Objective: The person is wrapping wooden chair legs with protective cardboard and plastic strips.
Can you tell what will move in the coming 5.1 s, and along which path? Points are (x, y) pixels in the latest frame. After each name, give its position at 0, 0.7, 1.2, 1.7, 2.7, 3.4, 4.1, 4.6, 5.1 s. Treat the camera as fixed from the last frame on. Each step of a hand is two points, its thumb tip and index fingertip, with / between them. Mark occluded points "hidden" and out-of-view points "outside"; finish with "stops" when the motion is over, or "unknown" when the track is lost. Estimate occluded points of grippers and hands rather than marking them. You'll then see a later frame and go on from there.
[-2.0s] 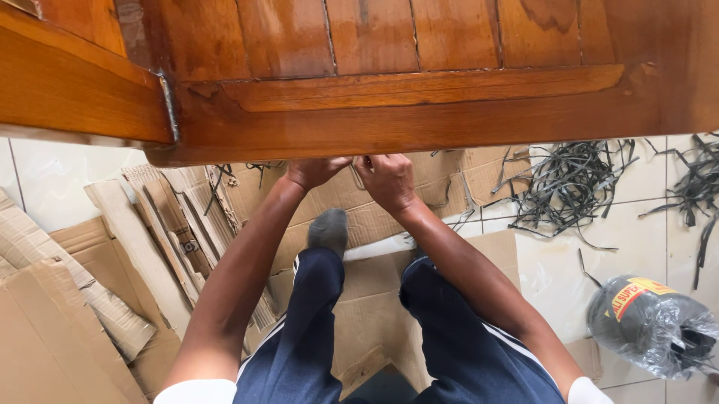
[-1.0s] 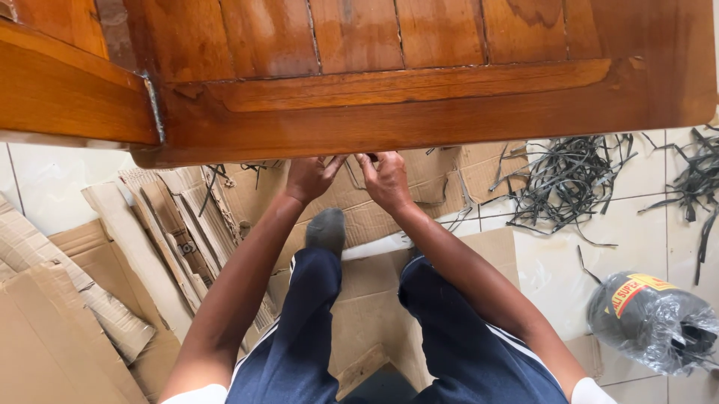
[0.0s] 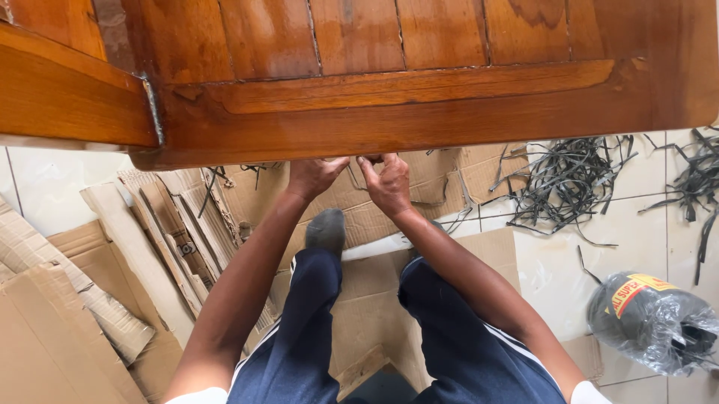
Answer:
long black plastic strip: (355, 180) (357, 179) (368, 208) stops
black plastic tie strip: (456, 221) (456, 221) (456, 221) (456, 221) (428, 269) (332, 338) (286, 196) (288, 163) (208, 148)
left hand: (351, 157)/(341, 140) (350, 154)/(341, 142) (360, 150)/(339, 133) (427, 191)/(429, 180) (390, 206)/(395, 202) (348, 249)/(356, 248) (323, 140)/(319, 126) (324, 129)/(322, 124) (316, 142)/(315, 139)
right hand: (360, 157)/(368, 155) (364, 164)/(376, 156) (415, 165)/(421, 162) (485, 166)/(498, 153) (401, 254)/(391, 244) (358, 192)/(345, 195) (337, 161)/(327, 149) (333, 159)/(329, 160) (334, 127)/(331, 131)

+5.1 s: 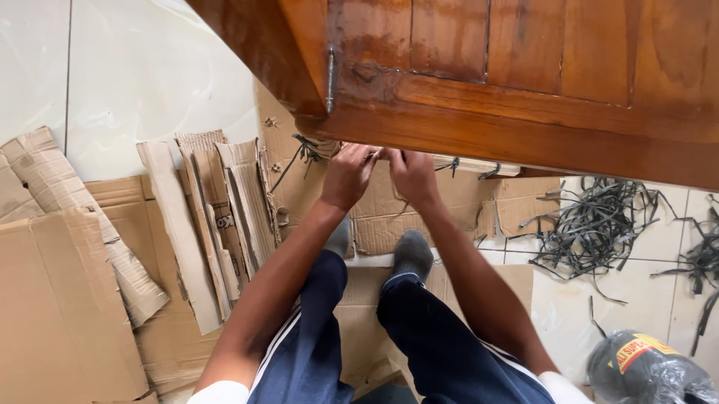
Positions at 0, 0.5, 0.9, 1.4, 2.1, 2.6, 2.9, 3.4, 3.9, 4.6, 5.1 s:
black plastic tie strip: (380, 155) (383, 156) (395, 168) (378, 169) (373, 171) (381, 191) (376, 175) (375, 164) (376, 167) (382, 163) (374, 160)
left hand: (378, 156)/(377, 152) (376, 159)/(377, 146) (379, 149)/(374, 146) (380, 148)/(372, 148) (379, 160)/(378, 154) (376, 163)/(380, 157) (374, 164)/(379, 158) (374, 164)/(375, 153) (372, 161)/(374, 153) (377, 164)/(377, 156) (361, 141)/(359, 138)
right hand: (393, 145)/(387, 147) (388, 133)/(390, 144) (397, 177)/(390, 181) (384, 172)/(384, 152) (371, 184)/(369, 185) (389, 196)/(381, 184) (379, 187)/(378, 178) (386, 164)/(387, 156) (383, 161)/(388, 158) (391, 155)/(386, 163) (381, 167)/(379, 164)

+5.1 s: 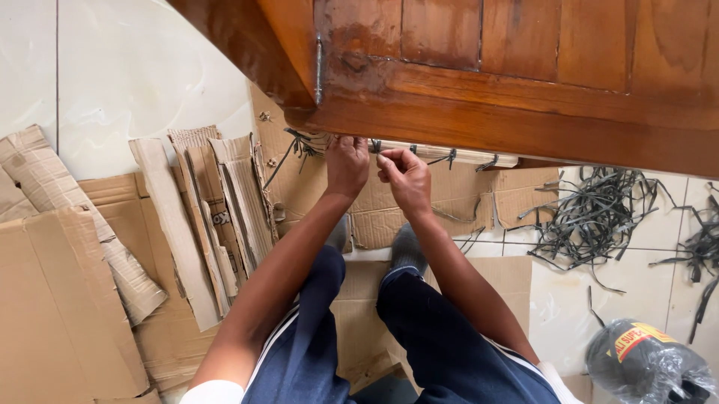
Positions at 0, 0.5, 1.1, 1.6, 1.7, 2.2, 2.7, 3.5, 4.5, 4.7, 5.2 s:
left hand: (362, 131)/(360, 127) (356, 130)/(356, 127) (369, 135)/(367, 132) (372, 148)/(372, 135) (372, 148)/(372, 136) (372, 149)/(371, 135) (370, 144)/(370, 132) (374, 143)/(371, 134) (369, 141)/(363, 141) (367, 143)/(361, 147) (364, 149)/(359, 156)
right hand: (382, 156)/(380, 154) (378, 170)/(376, 165) (378, 150)/(375, 142) (384, 146)/(386, 142) (383, 146)/(385, 140) (383, 143)/(387, 140) (380, 148)/(382, 139) (381, 151)/(378, 144) (372, 166)/(369, 165) (372, 171)/(370, 171) (370, 178)/(367, 179)

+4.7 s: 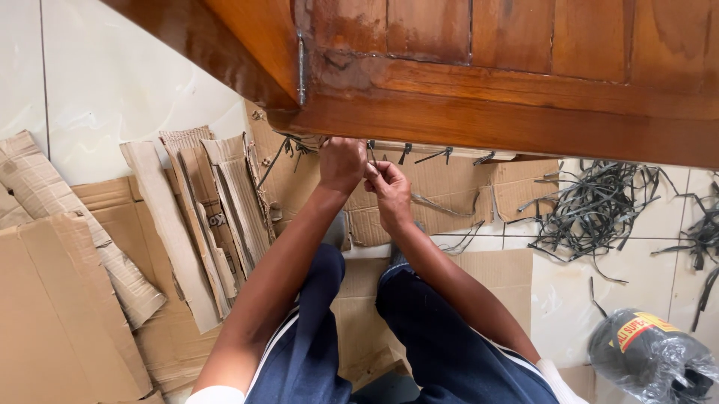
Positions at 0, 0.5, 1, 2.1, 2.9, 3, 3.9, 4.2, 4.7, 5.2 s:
varnished wooden chair: (472, 70) (472, 70) (472, 70) (472, 70) (472, 70) (472, 70) (535, 26) (511, 19) (488, 2) (493, 12)
long black plastic strip: (445, 209) (445, 209) (445, 209) (445, 209) (527, 241) (550, 276) (565, 271) stops
left hand: (365, 137)/(359, 141) (362, 143)/(357, 150) (382, 142)/(363, 126) (336, 229)/(334, 210) (361, 268)/(360, 227) (392, 252)/(382, 192) (521, 156)/(434, 83) (498, 145)/(422, 77) (469, 21)/outside outside
right hand: (370, 166)/(368, 166) (369, 173)/(366, 174) (373, 188)/(369, 187) (448, 246)/(454, 225) (531, 227)/(529, 221) (581, 221)/(577, 213) outside outside outside (696, 102)/(660, 132)

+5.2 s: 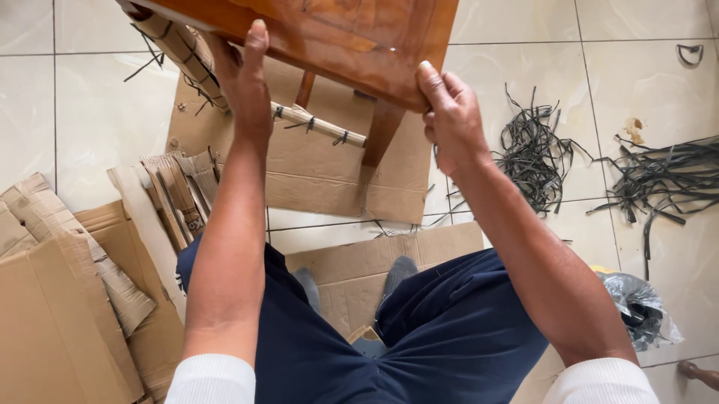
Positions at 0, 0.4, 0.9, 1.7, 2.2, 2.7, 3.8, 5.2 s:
varnished wooden chair: (331, 47) (342, 59) (362, 71) (346, 107) stops
long black plastic strip: (365, 200) (365, 200) (365, 200) (301, 244) (254, 285) (227, 299) (282, 321) (295, 303)
folded brown cardboard strip: (204, 177) (204, 177) (204, 177) (204, 177) (204, 177) (152, 270) (212, 263) (216, 293)
left hand: (261, 30)/(213, 2) (243, 35)/(208, 3) (238, 35)/(238, 15) (318, 194)/(326, 198) (279, 234)/(280, 252) (217, 255)/(219, 253) (267, 241)/(266, 234) (233, 266)/(224, 262)
right hand: (427, 69)/(424, 89) (407, 106)/(413, 134) (401, 142)/(399, 164) (337, 213)/(330, 208) (303, 246)/(300, 237) (285, 249)/(298, 249) (276, 211)/(277, 201) (273, 232)/(286, 237)

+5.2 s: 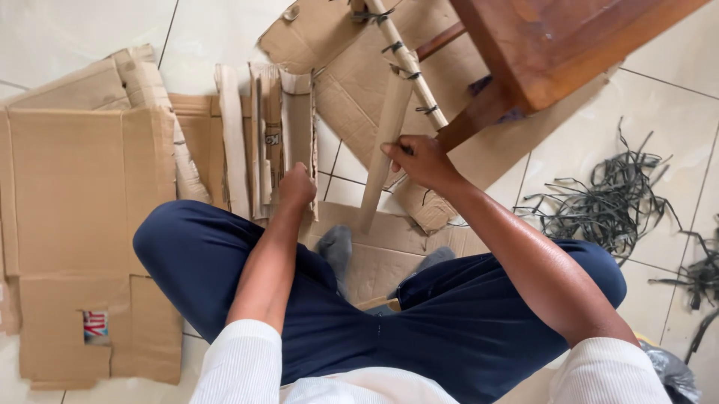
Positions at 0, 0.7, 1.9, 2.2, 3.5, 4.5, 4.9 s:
long black plastic strip: (425, 196) (381, 188) hidden hidden hidden hidden hidden
folded brown cardboard strip: (384, 148) (340, 159) (380, 130) (450, 138) (474, 125) (458, 143) hidden
curved pale cardboard strip: (298, 135) (271, 74) (352, 103) (438, 119) (471, 117) (458, 133) hidden
left hand: (310, 179)/(303, 172) (281, 131)/(270, 131) (392, 172)/(381, 135) (444, 173)/(429, 128) (490, 132)/(475, 93) (472, 154)/(467, 112) (453, 155)/(458, 128)
right hand: (385, 148)/(390, 160) (348, 131)/(346, 150) (402, 173)/(410, 160) (444, 181)/(450, 165) (465, 127)/(504, 113) (469, 137)/(483, 113) (447, 151)/(463, 130)

